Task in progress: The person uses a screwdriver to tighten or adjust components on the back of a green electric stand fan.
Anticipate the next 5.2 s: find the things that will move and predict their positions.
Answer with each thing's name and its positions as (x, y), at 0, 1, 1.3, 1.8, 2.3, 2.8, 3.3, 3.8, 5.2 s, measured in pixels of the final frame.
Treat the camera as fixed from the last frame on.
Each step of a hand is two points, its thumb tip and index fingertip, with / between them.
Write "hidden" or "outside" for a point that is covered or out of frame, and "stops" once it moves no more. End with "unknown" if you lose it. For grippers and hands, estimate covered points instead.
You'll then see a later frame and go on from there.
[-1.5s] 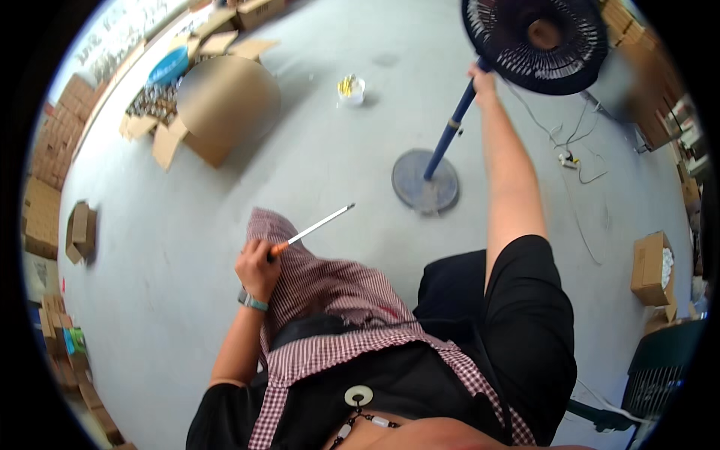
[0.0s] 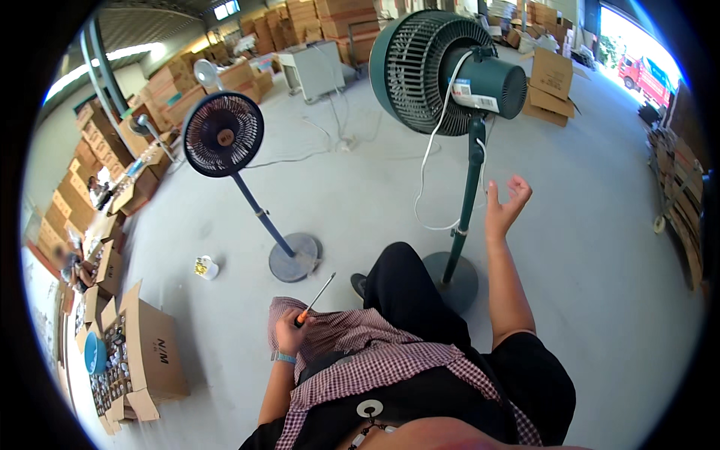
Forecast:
green and orange screwdriver: (308, 309) (281, 303) (339, 253) (394, 229) (428, 200) (471, 114) (451, 110) (447, 98) (440, 91)
green stand fan: (461, 101) (454, 109) (448, 109) (474, 116) stops
left hand: (312, 320)/(304, 319) (301, 317)/(299, 312) (337, 267)/(360, 270) (394, 236)/(416, 238) (415, 199)/(432, 196) (378, 90)/(372, 68) stops
right hand: (492, 183)/(513, 179) (450, 227)/(453, 232) (444, 238)/(452, 234) (423, 285)/(443, 253) (464, 241)/(492, 209) (510, 173)/(549, 137) (503, 164)/(524, 117) (495, 140)/(514, 97) (512, 142)/(501, 98)

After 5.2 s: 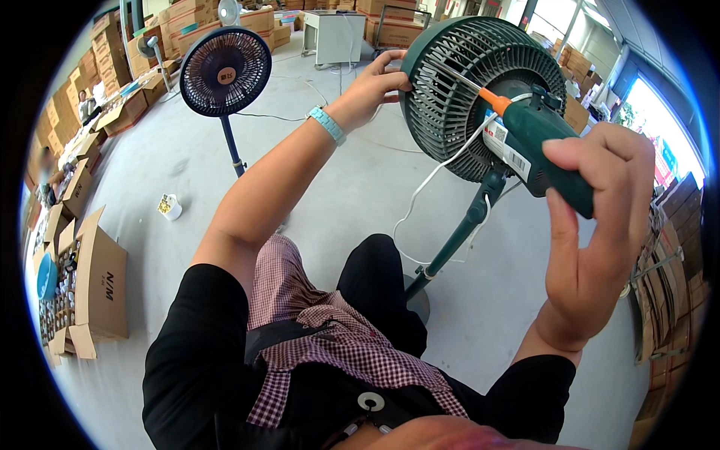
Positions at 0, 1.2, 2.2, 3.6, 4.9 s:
green and orange screwdriver: (502, 106) (513, 105) (498, 107) hidden (475, 108)
left hand: (407, 79)/(409, 58) (424, 87)/(421, 64) (409, 80)/(412, 60) (421, 85)/(418, 60) (413, 81)/(414, 60)
right hand: (551, 184)/(563, 141) (584, 161)/(602, 128) (529, 176)/(579, 113) unknown

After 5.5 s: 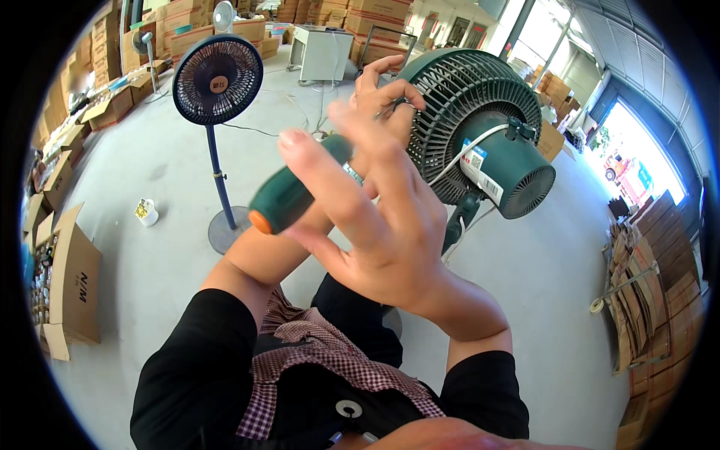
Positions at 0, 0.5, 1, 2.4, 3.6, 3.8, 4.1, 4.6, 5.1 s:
green and orange screwdriver: (328, 154) (482, 144) (487, 150) (542, 254) (463, 273) (462, 270) (466, 271) (501, 300) (493, 322)
left hand: (401, 111)/(417, 96) (393, 136)/(381, 103) (391, 139)/(387, 119) (377, 167)/(373, 154) (403, 171)/(395, 154) (404, 186)/(400, 184) (394, 186)/(391, 187) (392, 201)/(387, 199) (392, 191)/(392, 187)
right hand: (313, 214)/(315, 147) (511, 200)/(551, 173) (530, 206)/(561, 181) (565, 311)/(591, 288) (472, 307)/(494, 306) (470, 302)/(491, 302) (477, 299)/(497, 301) (510, 332)/(526, 333) (488, 347)/(505, 348)

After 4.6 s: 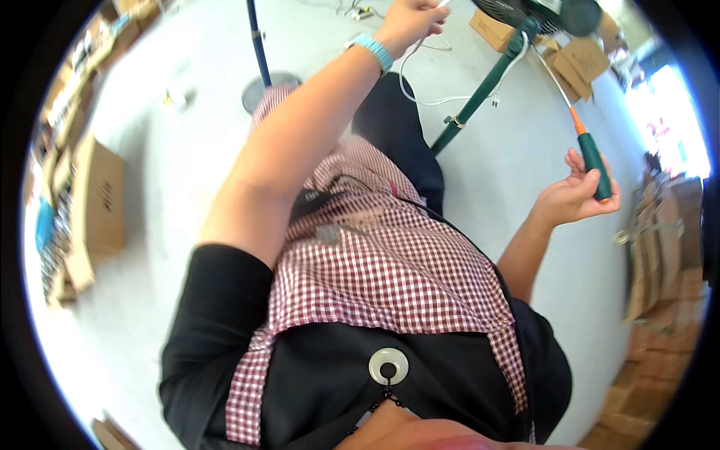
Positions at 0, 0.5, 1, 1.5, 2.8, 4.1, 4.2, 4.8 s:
green and orange screwdriver: (579, 126) (574, 147) (605, 141) (615, 136) (624, 113) (576, 104) (577, 103) (587, 102)
green stand fan: (531, 20) (531, 20) (531, 20) outside outside (525, 14) (524, 13) (537, 13)
left hand: (445, 6)/(438, 9) outside outside outside outside (483, 16)/outside (483, 18)/outside (489, 21)/outside
right hand: (591, 168)/(607, 176) (567, 182)/(584, 191) (589, 181)/(609, 191) (595, 167)/(625, 176) (600, 128)/(635, 145) (594, 148)/(601, 134) (597, 148)/(604, 135) (616, 140)/(630, 133)

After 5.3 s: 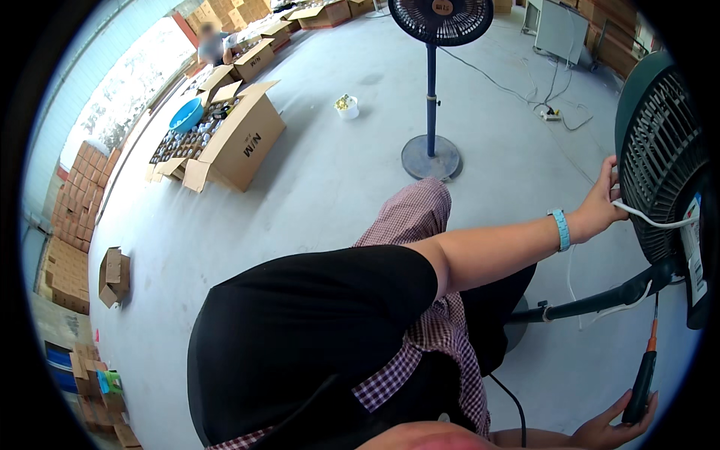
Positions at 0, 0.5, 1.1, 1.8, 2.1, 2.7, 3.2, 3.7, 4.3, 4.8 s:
green and orange screwdriver: (652, 343) (654, 347) (654, 350) (657, 352) (653, 347) (655, 359) (654, 354) (655, 351) (624, 443) hidden
green stand fan: (675, 214) (667, 218) (669, 222) (673, 225) (670, 216) (671, 219) (673, 214) (684, 230) (683, 227) (688, 234)
left hand: (628, 219)/(626, 160) (632, 222)/(627, 159) (631, 219)/(626, 158) (619, 195)/(623, 165) (619, 192)/(621, 160) (619, 193)/(622, 159) (618, 194)/(621, 160) (618, 309)/(630, 277) (628, 291)/(625, 278) (620, 283)/(617, 274)
right hand: (640, 393)/(654, 398) (644, 404)/(658, 403) (638, 407)/(656, 403) (637, 393)/(655, 398) (626, 392)/(649, 396) (637, 398)/(657, 407) (627, 395)/(652, 403) (625, 386)/(643, 396) unknown

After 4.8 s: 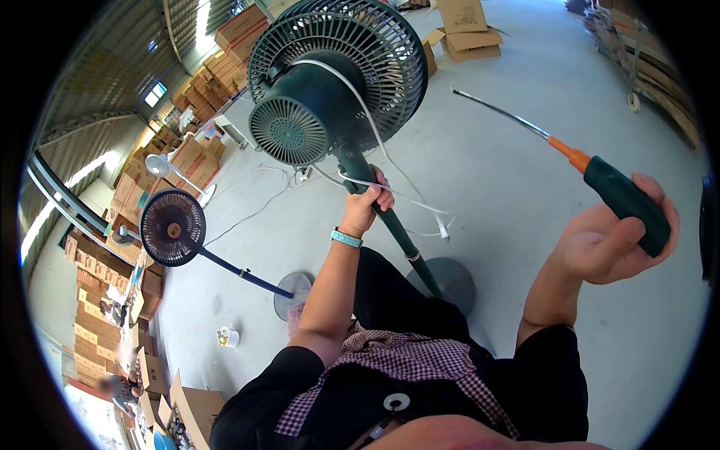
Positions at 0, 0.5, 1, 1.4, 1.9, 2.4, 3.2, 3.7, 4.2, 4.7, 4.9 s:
green and orange screwdriver: (576, 157) (528, 109) (511, 24) outside outside outside (357, 190) (389, 170) (416, 170) (464, 162) (464, 162)
left hand: (377, 186)/(381, 182) (376, 192)/(382, 188) (387, 188)/(388, 184) (397, 187)/(397, 182) (401, 186)/(400, 183) (360, 196)/(375, 166) (232, 175)/(257, 185) (264, 180)/(267, 167) (270, 186)/(279, 199) (318, 187)/(323, 199) unknown
right hand: (632, 220)/(663, 193) (589, 165)/(640, 147) (613, 98)/(671, 83) unknown

